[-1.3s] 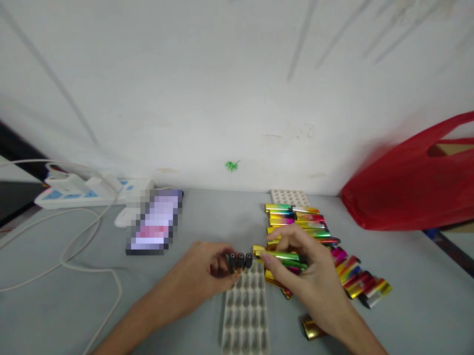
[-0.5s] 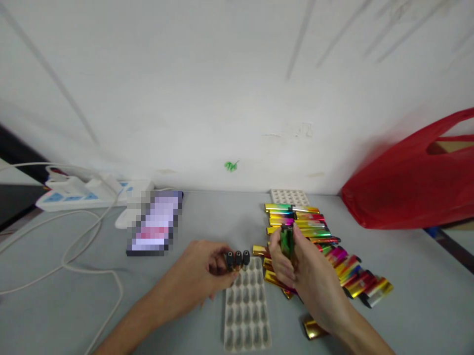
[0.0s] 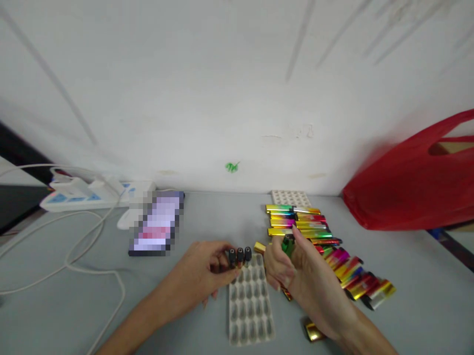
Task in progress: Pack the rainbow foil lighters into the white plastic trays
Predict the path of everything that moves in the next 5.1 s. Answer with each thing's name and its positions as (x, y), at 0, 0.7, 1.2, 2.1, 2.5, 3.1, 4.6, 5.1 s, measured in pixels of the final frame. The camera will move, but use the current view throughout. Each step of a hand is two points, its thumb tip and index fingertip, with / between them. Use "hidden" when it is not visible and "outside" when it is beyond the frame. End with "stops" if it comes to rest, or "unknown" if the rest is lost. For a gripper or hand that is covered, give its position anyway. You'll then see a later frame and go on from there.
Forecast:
white plastic tray: (250, 299) (250, 299) (249, 299) (250, 299) (250, 302) (250, 303) (244, 303) (240, 305)
green and gold foil lighter: (288, 248) (291, 250) (290, 252) (266, 264) (243, 280) (239, 275) (231, 272) (225, 274)
left hand: (245, 270)/(239, 267) (242, 271)/(240, 266) (243, 272)/(239, 266) (244, 295)/(243, 263) (248, 299)/(240, 269) (249, 296)/(241, 271) (240, 290)/(237, 269) (234, 291)/(231, 276)
right hand: (292, 224)/(290, 266) (291, 232)/(297, 270) (292, 231)/(296, 270) (263, 271)/(255, 266) (243, 297)/(232, 278) (240, 292)/(231, 273) (266, 259)/(263, 257) (266, 262)/(264, 258)

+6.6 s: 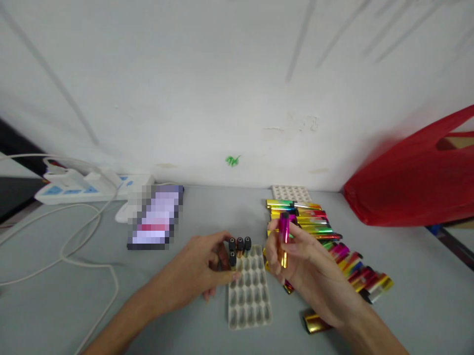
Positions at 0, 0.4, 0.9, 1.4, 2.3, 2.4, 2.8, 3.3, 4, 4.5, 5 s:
white plastic tray: (248, 287) (251, 284) (253, 284) (252, 283) (251, 284) (252, 283) (250, 287) (251, 290) (251, 284) (251, 277) (251, 272)
green and gold foil lighter: (233, 259) (235, 257) (237, 259) (236, 258) (234, 258) (235, 257) (235, 258) (236, 259) (236, 259) (235, 252) (234, 249)
magenta and gold foil lighter: (284, 240) (285, 243) (290, 248) (291, 246) (263, 247) (262, 247) (250, 258) (247, 262) (244, 258) (243, 252) (242, 249)
left hand: (244, 276)/(238, 257) (248, 275)/(239, 255) (248, 275)/(242, 253) (248, 275)/(242, 249) (247, 277)/(242, 254) (247, 276)/(242, 255) (250, 277)/(241, 258) (255, 276)/(246, 251) (249, 274)/(242, 256) (248, 267)/(239, 250) (248, 262)/(238, 249)
right hand: (282, 242)/(270, 230) (286, 224)/(282, 261) (284, 232)/(296, 269) (288, 226)/(296, 266) (269, 248)/(258, 252) (264, 254)/(255, 252) (254, 268)/(247, 256) (248, 277)/(240, 261) (278, 270)/(271, 265) (285, 276)/(281, 272) (283, 271)/(275, 271)

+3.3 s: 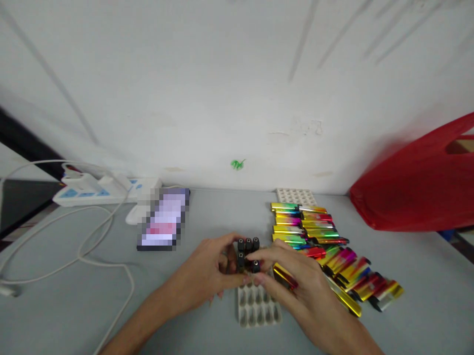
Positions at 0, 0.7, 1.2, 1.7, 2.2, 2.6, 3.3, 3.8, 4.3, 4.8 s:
white plastic tray: (257, 293) (257, 287) (256, 280) (256, 275) stops
green and gold foil lighter: (241, 261) (242, 261) (240, 255) (240, 252) stops
magenta and gold foil lighter: (253, 265) (249, 261) (248, 255) (247, 252) stops
magenta and gold foil lighter: hidden hidden hidden hidden hidden hidden (284, 256) (293, 248) (286, 233) (284, 257)
left hand: (261, 279)/(252, 254) (254, 277)/(247, 258) (253, 270)/(244, 253) (254, 265)/(243, 252) (252, 266)/(244, 250) (254, 266)/(244, 252) (253, 266)/(243, 252) (253, 266)/(245, 244) (253, 267)/(243, 251) (256, 265)/(244, 252)
right hand: (254, 280)/(246, 264) (284, 274)/(277, 269) (291, 280)/(287, 276) (288, 275)/(281, 275) (288, 268)/(277, 269) (292, 263)/(277, 262) (279, 259)/(265, 243) (290, 230)/(284, 224) (294, 235)/(284, 221) (287, 259)/(272, 247)

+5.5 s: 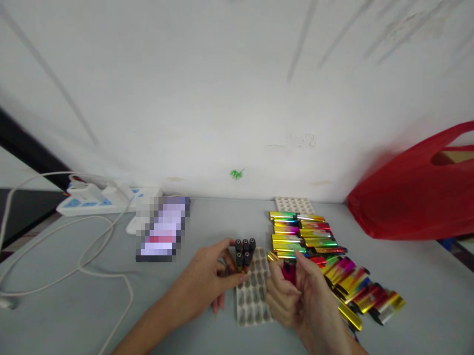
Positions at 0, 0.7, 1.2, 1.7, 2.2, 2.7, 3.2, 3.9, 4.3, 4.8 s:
magenta and gold foil lighter: (290, 273) (281, 274) (284, 274) (277, 276) (250, 283) (247, 279) (242, 275) stops
green and gold foil lighter: hidden hidden hidden hidden hidden hidden hidden (292, 246) (288, 249) (299, 260)
left hand: (256, 276)/(244, 252) (253, 279)/(243, 257) (253, 289)/(244, 260) (253, 305)/(246, 260) (257, 301)/(245, 269) (256, 302)/(248, 269) (252, 294)/(242, 265) (251, 296)/(243, 268) (249, 296)/(242, 271) (250, 297)/(245, 268)
right hand: (292, 248)/(293, 294) (279, 254)/(287, 295) (282, 254)/(287, 296) (277, 261)/(266, 280) (248, 299)/(243, 280) (251, 290)/(244, 273) (280, 261)/(270, 253) (285, 252)/(282, 244) (279, 251)/(274, 241) (282, 256)/(282, 250)

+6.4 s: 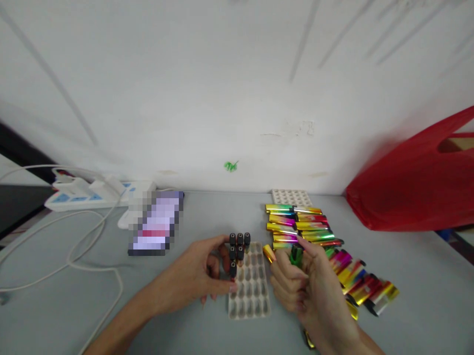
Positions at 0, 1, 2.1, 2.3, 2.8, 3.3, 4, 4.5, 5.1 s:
green and gold foil lighter: (296, 256) (287, 259) (277, 260) (269, 253) (258, 247) (257, 245) stops
magenta and gold foil lighter: (275, 264) hidden hidden hidden hidden hidden (275, 264) (282, 260) (282, 242)
left hand: (246, 291)/(240, 261) (248, 292)/(240, 259) (245, 290)/(239, 253) (242, 290)/(239, 239) (242, 289)/(239, 237) (243, 291)/(239, 253) (246, 290)/(239, 256) stops
right hand: (293, 236)/(303, 280) (286, 235)/(290, 278) (282, 244)/(267, 265) (273, 250)/(259, 252) (265, 258)/(258, 244) (263, 251)/(258, 241) (272, 256)/(273, 254) (271, 252)/(279, 261) (289, 239)/(277, 239)

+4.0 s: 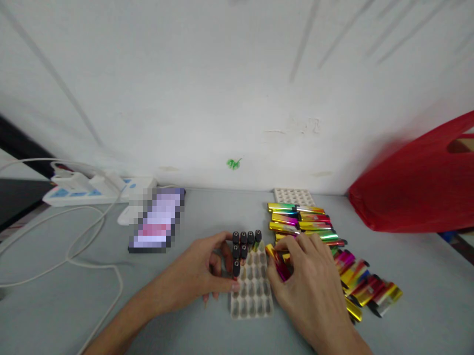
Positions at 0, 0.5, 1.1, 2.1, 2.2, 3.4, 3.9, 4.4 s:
magenta and gold foil lighter: (279, 263) (285, 259) (290, 241) (288, 258) (289, 259) (293, 255) (296, 255) (288, 247)
right hand: (276, 255)/(277, 253) (274, 251)/(283, 261) (296, 238)/(283, 239) (286, 236)/(284, 272) (281, 239)/(283, 269) (289, 234)/(298, 275) (294, 234)/(301, 276) (291, 237)/(277, 236)

